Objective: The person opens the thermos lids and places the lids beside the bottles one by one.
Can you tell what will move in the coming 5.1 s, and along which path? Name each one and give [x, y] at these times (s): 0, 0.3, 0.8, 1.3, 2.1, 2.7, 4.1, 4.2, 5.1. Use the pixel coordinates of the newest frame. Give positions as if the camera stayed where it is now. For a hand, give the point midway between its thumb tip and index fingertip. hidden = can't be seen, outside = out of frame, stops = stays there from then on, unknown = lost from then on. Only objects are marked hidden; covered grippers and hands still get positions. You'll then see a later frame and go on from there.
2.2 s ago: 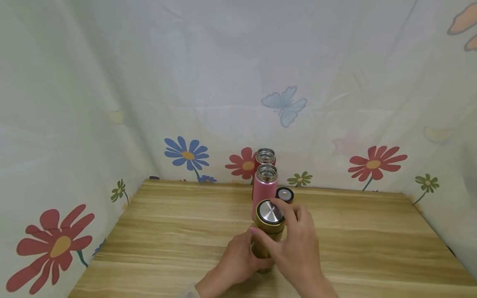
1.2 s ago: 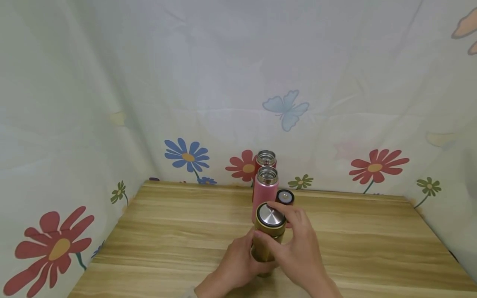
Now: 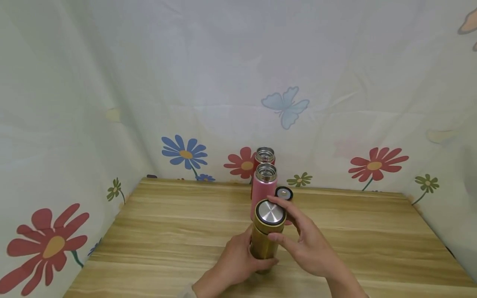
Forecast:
gold thermos lid: [270, 217] [270, 217] [269, 217] [269, 217] [269, 216] [270, 215] [273, 210] [274, 209] [282, 204]
right hand: [264, 214] [264, 213] [258, 213] [253, 214] [258, 212] [262, 211] [269, 206] [270, 205] [278, 202]

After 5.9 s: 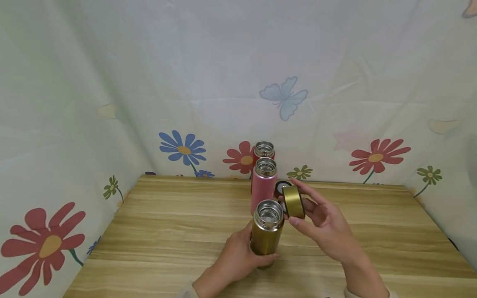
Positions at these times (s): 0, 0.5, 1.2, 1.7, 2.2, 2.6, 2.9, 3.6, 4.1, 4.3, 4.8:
gold thermos lid: [293, 201] [298, 204] [299, 214] [299, 221] [301, 226] [301, 228] [300, 232] [297, 239] [295, 241] [293, 243] [290, 245]
right hand: [286, 198] [287, 202] [290, 212] [289, 217] [289, 223] [289, 229] [286, 231] [287, 239] [286, 241] [285, 242] [281, 242]

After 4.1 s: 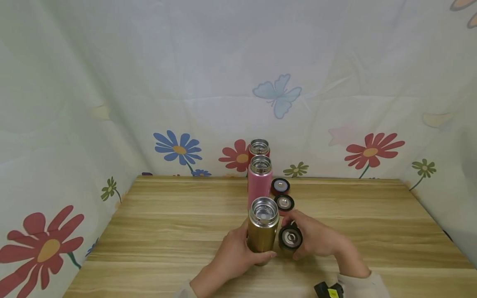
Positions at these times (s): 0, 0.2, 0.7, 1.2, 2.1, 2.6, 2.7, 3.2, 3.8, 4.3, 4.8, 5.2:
gold thermos bottle: [262, 230] [262, 231] [262, 231] [261, 229] [241, 220] [226, 213] [223, 211] [210, 204] [199, 200] [194, 193] [195, 188] [196, 183]
gold thermos lid: [291, 238] [289, 239] [286, 242] [284, 241] [273, 236] [263, 230] [260, 230] [246, 227] [233, 218] [226, 211] [225, 207] [224, 203]
left hand: [262, 232] [263, 232] [262, 234] [259, 233] [238, 226] [224, 219] [222, 218] [210, 212] [198, 209] [194, 201] [195, 196] [196, 193]
right hand: [282, 238] [282, 238] [277, 239] [276, 240] [266, 235] [256, 228] [253, 228] [241, 223] [228, 216] [220, 209] [220, 205] [219, 201]

